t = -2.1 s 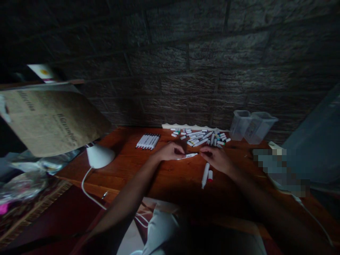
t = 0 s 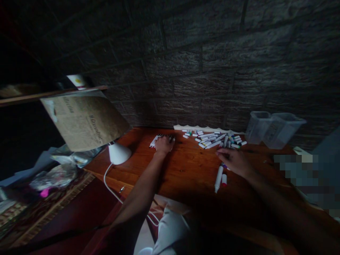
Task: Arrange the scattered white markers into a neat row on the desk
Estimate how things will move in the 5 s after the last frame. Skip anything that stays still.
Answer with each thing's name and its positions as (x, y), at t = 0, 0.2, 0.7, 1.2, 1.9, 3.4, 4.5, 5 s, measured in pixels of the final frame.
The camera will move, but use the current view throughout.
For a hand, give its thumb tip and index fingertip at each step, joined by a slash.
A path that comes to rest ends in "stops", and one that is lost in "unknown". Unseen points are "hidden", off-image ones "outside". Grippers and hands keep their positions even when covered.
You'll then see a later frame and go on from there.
white marker: (219, 178) (219, 178) (216, 179) (207, 163) (183, 148) (165, 147) hidden hidden
white and red marker cap: (224, 180) (224, 180) (224, 180) (224, 180) (224, 180) (224, 180) (216, 157) hidden
left hand: (174, 140)/(169, 142) (173, 141)/(169, 143) (172, 140)/(169, 142) (202, 154)/(202, 152) (183, 150)/(183, 150) (168, 142)/(157, 138) (211, 148)/(212, 145) (203, 153)/(203, 154)
right hand: (218, 154)/(215, 155) (218, 156)/(215, 156) (220, 172)/(214, 172) (216, 162)/(209, 160) (216, 160)/(214, 160) (216, 160)/(214, 160) (219, 152)/(217, 152) (221, 157)/(217, 159)

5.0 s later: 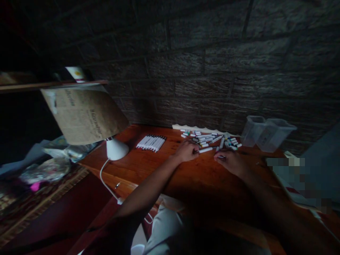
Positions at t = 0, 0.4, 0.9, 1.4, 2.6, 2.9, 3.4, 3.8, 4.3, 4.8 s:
white marker: (205, 150) (203, 154) (193, 161) (179, 152) hidden hidden hidden hidden hidden hidden
left hand: (200, 153)/(200, 153) (195, 153)/(197, 153) (197, 157)/(196, 154) (185, 150)/(183, 150) (171, 140)/(156, 136) (174, 141)/(160, 137) (173, 140)/(159, 136) (177, 141)/(162, 136) (176, 141)/(162, 136) (169, 137)/(155, 135)

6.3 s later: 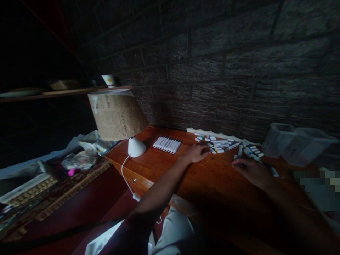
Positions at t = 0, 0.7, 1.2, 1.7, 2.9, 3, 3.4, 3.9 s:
white marker: hidden hidden hidden hidden (194, 153) (192, 152) (186, 150) (179, 147)
left hand: (210, 152)/(209, 146) (209, 153)/(207, 144) (211, 152)/(211, 148) (211, 151)/(212, 148) (198, 150)/(194, 150) (196, 148)/(191, 149) (184, 145)/(178, 139) (182, 145)/(176, 138)
right hand: (235, 164)/(232, 165) (238, 159)/(235, 158) (237, 153)/(238, 158) (240, 157)/(240, 157) (232, 156)/(228, 161) (231, 157)/(228, 161) (233, 158)/(230, 162) (234, 158)/(232, 161)

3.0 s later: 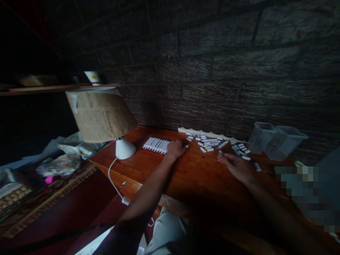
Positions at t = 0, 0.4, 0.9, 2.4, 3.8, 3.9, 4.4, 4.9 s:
white marker: (183, 153) (177, 151) (170, 148) stops
left hand: (187, 148)/(182, 149) (175, 146)/(169, 140) (174, 146)/(167, 139) (207, 157)/(206, 147) (210, 143)/(210, 139) (212, 144)/(214, 140) (211, 139)/(215, 137) (215, 145)/(215, 143)
right hand: (220, 156)/(217, 160) (221, 156)/(219, 161) (222, 156)/(221, 160) (223, 156)/(220, 157) (223, 156)/(220, 160) (223, 156)/(220, 159) (224, 155)/(220, 158) (220, 154)/(217, 152)

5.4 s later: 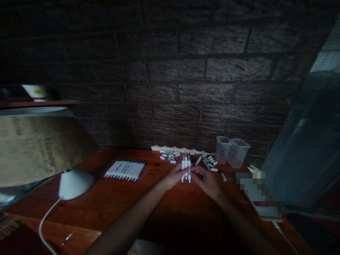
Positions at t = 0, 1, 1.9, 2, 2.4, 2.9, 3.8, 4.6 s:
white marker with dark tips: (189, 169) (195, 178) (179, 191) (179, 191) (179, 191) (177, 190) (180, 178) (174, 172)
white marker with yellow tip: (186, 165) (179, 166) (170, 175) (171, 179) (171, 180) (171, 180) (178, 176) (173, 171)
white marker: (183, 170) (167, 180) (154, 183) (152, 183) (156, 180) (169, 177) (176, 175) (171, 169)
left hand: (191, 169)/(192, 166) (185, 170)/(184, 169) (169, 178)/(167, 178) (170, 181)/(166, 181) (156, 179)/(154, 180) (175, 173)/(175, 173) (178, 182)/(181, 175) (170, 174)/(170, 172)
right hand: (191, 173)/(191, 172) (198, 166)/(197, 168) (195, 177)/(191, 176) (196, 178)/(191, 175) (191, 179)/(188, 179) (183, 189)/(180, 185) (187, 179)/(184, 175) (189, 177)/(187, 178)

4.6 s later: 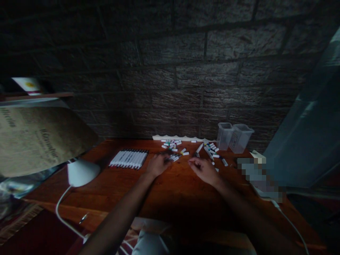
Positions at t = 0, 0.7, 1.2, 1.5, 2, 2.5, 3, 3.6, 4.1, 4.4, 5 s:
white marker with dark tips: (175, 159) (160, 156) (160, 155) (161, 156) (157, 158) (152, 161) (152, 162) (153, 163) hidden hidden hidden
white marker with yellow tip: (174, 158) (159, 155) hidden hidden hidden (148, 161) (148, 161) (148, 161) hidden hidden hidden
white marker: (172, 157) hidden hidden hidden hidden (145, 161) (145, 161) (145, 161) hidden hidden hidden
left hand: (172, 161)/(171, 160) (158, 158)/(156, 155) (160, 157)/(157, 156) (160, 158)/(161, 156) (153, 160)/(156, 158) (166, 159)/(171, 153) (152, 159)/(158, 154) (178, 166)/(181, 166) (155, 158)/(159, 155) (153, 158)/(155, 156) (159, 156)/(158, 151)
right hand: (190, 163)/(188, 164) (189, 167)/(188, 170) (188, 167)/(188, 171) (188, 168)/(188, 172) (188, 168)/(188, 173) (189, 168)/(188, 171) (190, 166)/(189, 170) (191, 165)/(190, 168) (194, 162)/(192, 164) stops

